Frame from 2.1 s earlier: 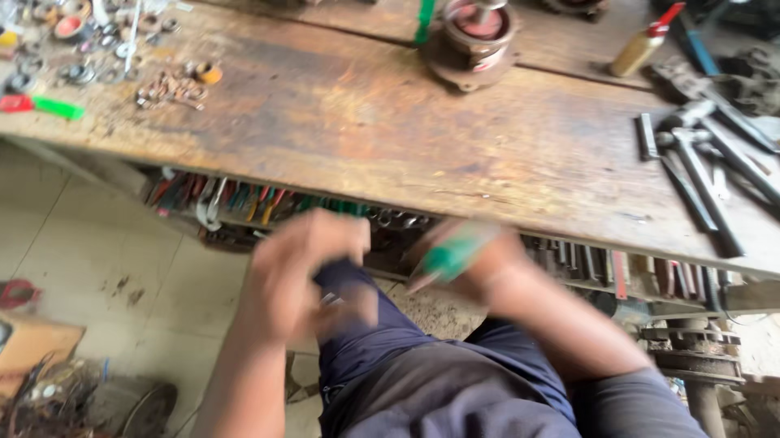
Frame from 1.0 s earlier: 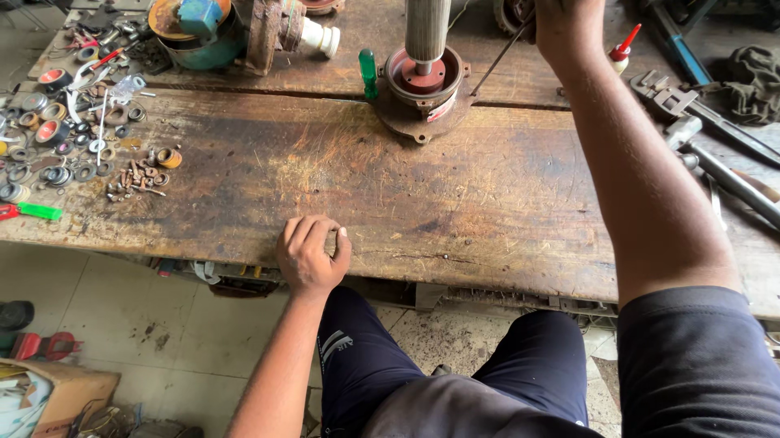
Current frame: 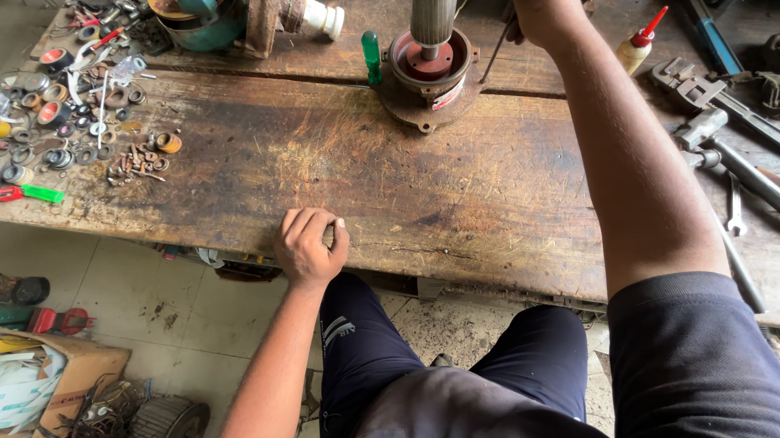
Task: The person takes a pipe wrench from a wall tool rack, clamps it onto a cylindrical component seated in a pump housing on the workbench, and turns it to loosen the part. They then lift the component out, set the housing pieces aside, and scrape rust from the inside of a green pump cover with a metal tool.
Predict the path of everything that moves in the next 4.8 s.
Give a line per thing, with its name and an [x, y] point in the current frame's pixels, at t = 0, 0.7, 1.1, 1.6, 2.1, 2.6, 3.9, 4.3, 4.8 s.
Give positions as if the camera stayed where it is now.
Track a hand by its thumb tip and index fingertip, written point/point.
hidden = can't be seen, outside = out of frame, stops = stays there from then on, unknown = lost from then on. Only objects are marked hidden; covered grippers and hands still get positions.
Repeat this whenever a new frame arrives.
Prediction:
green-handled screwdriver: [502, 39] [487, 69] stops
rusty pipe wrench: [735, 109] [735, 109] [735, 109] [735, 109] [735, 109] [735, 109] [757, 153] [489, 65] [478, 11]
left hand: [338, 217]/[334, 221] [339, 220]/[336, 222] [341, 217]/[337, 221] [342, 215]/[338, 221] [341, 216]/[335, 221] [328, 219]/[324, 222] [450, 211]/[442, 192] [454, 187]/[444, 165] [411, 154]/[407, 136]
right hand: outside/[507, 4] [482, 47]/[482, 32] [481, 83]/[485, 26] [474, 86]/[500, 0] [535, 390]/[530, 332] outside [754, 194]/[745, 167] [519, 98]/[507, 91] [499, 61]/[499, 45]

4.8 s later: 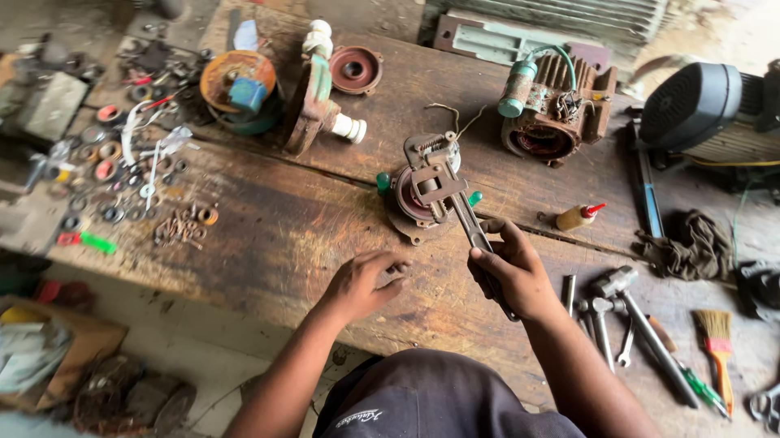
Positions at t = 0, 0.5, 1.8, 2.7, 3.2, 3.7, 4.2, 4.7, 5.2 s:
rusty pipe wrench: [466, 219] [438, 220] [486, 212] [498, 211] [528, 176] [518, 149] [468, 212] [464, 211] [441, 243]
left hand: [405, 282]/[405, 264] [420, 173]/[438, 183] [456, 181]/[464, 195] [448, 196]/[458, 207] [427, 209]/[422, 205] [457, 198]/[464, 199] [417, 165]/[419, 167] [415, 171]/[418, 164] [397, 219]/[393, 198]
right hand: [474, 251]/[478, 231] [446, 260]/[454, 246] [497, 262]/[512, 232] [514, 252]/[533, 234] [565, 189]/[566, 184] [547, 133]/[549, 126] [488, 255]/[477, 233] [485, 247]/[473, 227] [458, 286]/[450, 257]

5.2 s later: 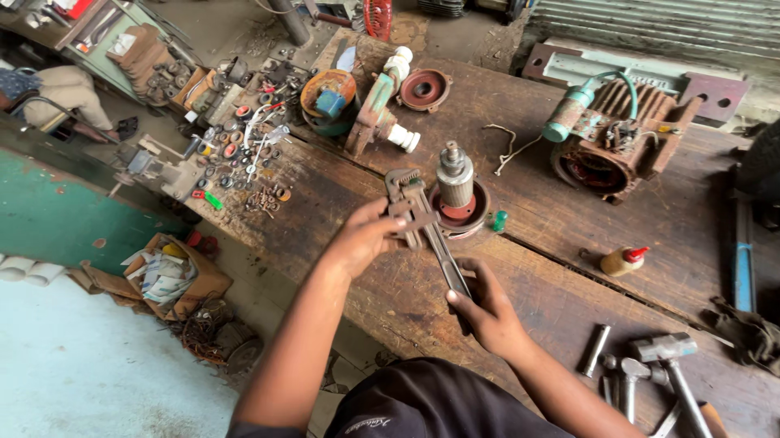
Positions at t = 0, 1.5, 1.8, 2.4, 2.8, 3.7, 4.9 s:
rusty pipe wrench: [440, 249] [456, 285] [458, 285] [468, 281] [483, 232] [505, 236] [561, 245]
left hand: [405, 219]/[411, 202] [407, 269]/[407, 232] [414, 277]/[408, 231] [417, 264]/[420, 224] [433, 213]/[443, 193] [432, 199]/[456, 176] [490, 243]/[456, 178]
right hand: [449, 294]/[452, 267] [476, 322]/[472, 294] [477, 325]/[473, 296] [476, 322]/[482, 287] [488, 275]/[502, 245] [534, 297]/[558, 267] [593, 238]/[606, 272]

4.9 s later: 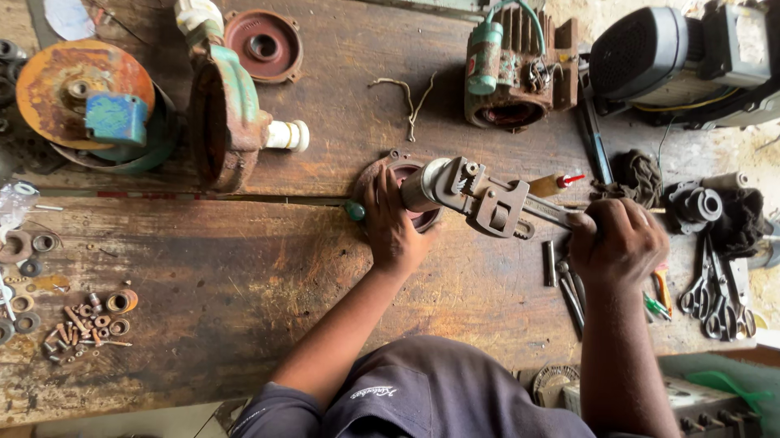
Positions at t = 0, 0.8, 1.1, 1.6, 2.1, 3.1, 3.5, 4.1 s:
rusty pipe wrench: [542, 209] [520, 190] [511, 189] [511, 200] [518, 209] [517, 222] [508, 213] [503, 214]
left hand: [444, 222]/[389, 170] [438, 215]/[386, 170] [428, 258]/[415, 238] [441, 278]/[459, 235] [444, 286]/[456, 237] [434, 309]/[437, 259] [431, 309]/[444, 250] [432, 294]/[452, 233]
right hand: [584, 200]/[591, 221] [530, 202]/[574, 205] [520, 206]/[559, 204] [532, 210]/[560, 210] [649, 216]/[602, 218] [648, 220]/[613, 218] [643, 211]/[619, 207] [530, 236]/[560, 230]

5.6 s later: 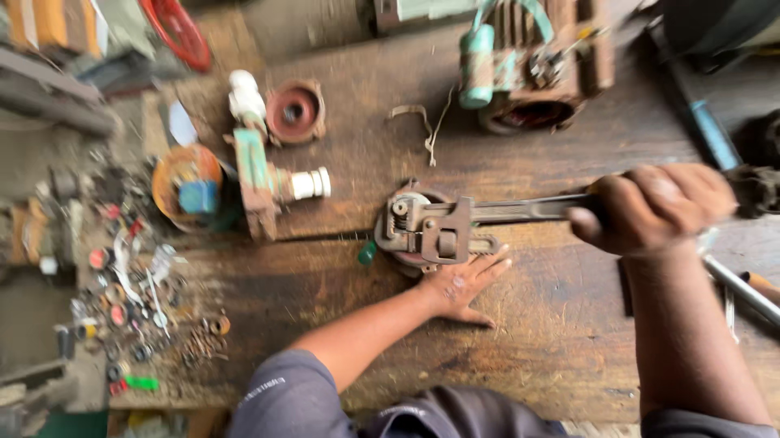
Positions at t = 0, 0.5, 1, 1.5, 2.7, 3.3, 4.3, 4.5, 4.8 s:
rusty pipe wrench: [526, 211] [499, 222] [446, 282] [584, 179] [466, 159] [487, 189] [522, 187] [525, 201] [550, 198]
left hand: [486, 331]/[509, 271] [494, 313]/[512, 243] [497, 307]/[499, 248] [503, 314]/[519, 243] [491, 320]/[505, 251] [497, 315]/[507, 245] [521, 297]/[529, 241] [518, 302]/[531, 247] [515, 309]/[537, 260]
right hand: [570, 210]/[618, 193] [543, 227]/[567, 230] [489, 319]/[506, 315] [612, 217]/[626, 225] [511, 173]/[516, 146] [525, 211]/[547, 180] [528, 203]/[583, 202] [534, 217]/[589, 215] [555, 213]/[606, 217]

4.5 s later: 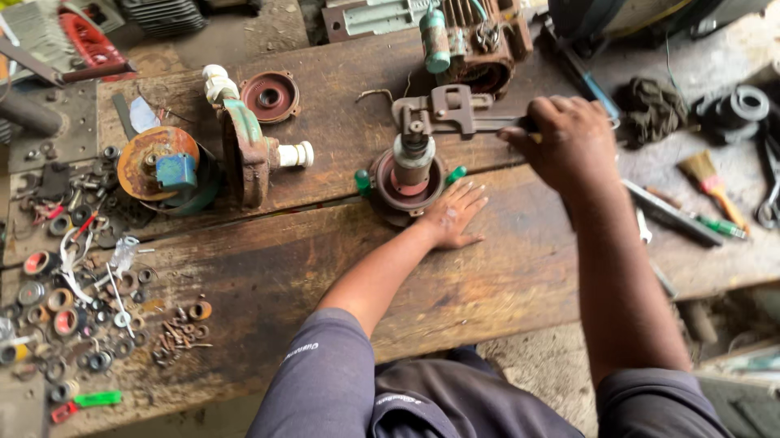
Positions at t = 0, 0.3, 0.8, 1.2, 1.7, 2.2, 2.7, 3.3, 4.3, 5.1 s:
rusty pipe wrench: [491, 124] [509, 119] [511, 113] [506, 109] [490, 105] [484, 107] [490, 112] [497, 113] [505, 118] [503, 122]
left hand: [488, 240]/[491, 193] [487, 249]/[497, 204] [415, 218]/[353, 175] [431, 221]/[361, 179] [443, 199]/[369, 170] [439, 194]/[368, 169] stops
right hand: [501, 133]/[539, 127] [516, 128]/[551, 125] [525, 129]/[553, 122] [517, 124]/[547, 116] [501, 119]/[533, 108] [499, 123]/[534, 114] [498, 127]/[540, 124] [505, 127]/[546, 126] [510, 134]/[554, 134] [510, 139]/[553, 133]

